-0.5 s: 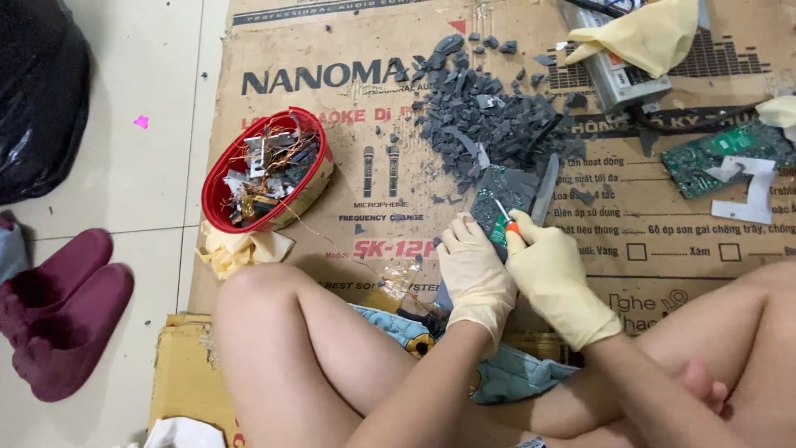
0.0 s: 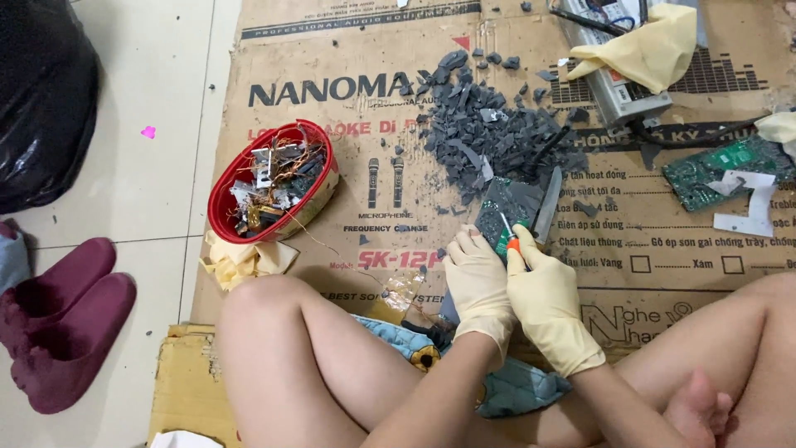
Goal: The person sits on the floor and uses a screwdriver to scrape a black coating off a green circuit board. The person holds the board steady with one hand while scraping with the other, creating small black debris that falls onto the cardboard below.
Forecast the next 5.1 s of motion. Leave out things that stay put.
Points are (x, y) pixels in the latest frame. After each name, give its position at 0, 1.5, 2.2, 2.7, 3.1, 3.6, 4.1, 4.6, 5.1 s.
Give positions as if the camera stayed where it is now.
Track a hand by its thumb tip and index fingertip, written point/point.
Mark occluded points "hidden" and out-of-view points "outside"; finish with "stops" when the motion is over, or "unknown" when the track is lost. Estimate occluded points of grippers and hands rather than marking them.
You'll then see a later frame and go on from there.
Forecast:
screwdriver with orange and blue handle: (515, 245) (505, 231) (512, 218) (511, 220) (512, 221) (517, 214) (515, 217) (534, 209) (534, 214)
green circuit board with black coating: (500, 231) (492, 226) (495, 220) (501, 222) (499, 221) (497, 224) (492, 223) (504, 238) (509, 254)
left hand: (495, 249)/(472, 227) (486, 246)/(474, 227) (505, 251)/(473, 227) (493, 245)/(480, 223) (491, 241)/(479, 225) (494, 245)/(477, 223) (496, 245)/(475, 225) (536, 255)/(473, 227) (510, 205)/(486, 203)
right hand: (512, 255)/(516, 232) (500, 233)/(506, 213) (509, 222)/(510, 208) (506, 226)/(510, 205) (510, 229)/(519, 204) (511, 223)/(511, 209) (508, 223)/(510, 209) (537, 220)/(523, 189) (532, 226)/(529, 195)

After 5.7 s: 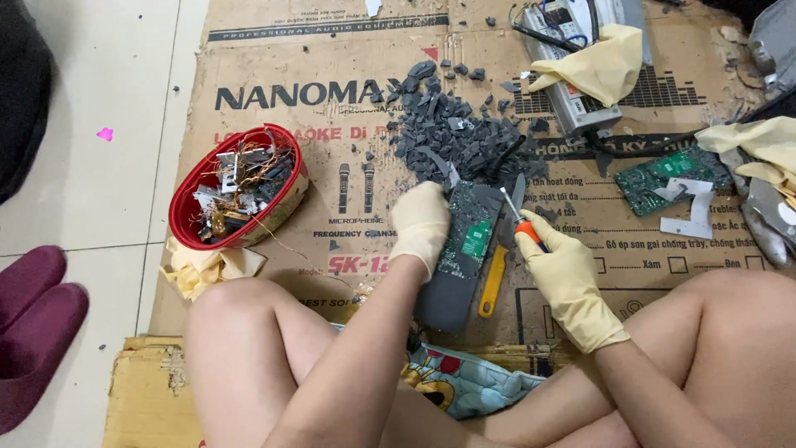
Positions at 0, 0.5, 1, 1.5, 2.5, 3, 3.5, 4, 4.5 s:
screwdriver with orange and blue handle: (529, 233) (504, 247) (538, 202) (520, 228) (605, 214) stops
green circuit board with black coating: (461, 255) (461, 255) (458, 239) (462, 238) (487, 233) (487, 233) (473, 228) stops
knife with yellow handle: (501, 249) (501, 249) (501, 249) (501, 249) (501, 249) (559, 270) (541, 281) (523, 284) (568, 298)
left hand: (436, 200)/(439, 203) (439, 233)/(423, 226) (449, 237)/(420, 218) (451, 238)/(422, 218) (460, 235)/(431, 216) (441, 271)/(431, 275) (476, 305)/(430, 277) (490, 313)/(440, 280) (478, 303)/(434, 271)
right hand: (524, 241)/(529, 219) (499, 254)/(510, 254) (535, 203)/(543, 223) (523, 237)/(535, 235) (609, 232)/(644, 241) (541, 276)/(557, 274) (537, 288)/(534, 282) (522, 295)/(522, 283) (562, 280)/(544, 288)

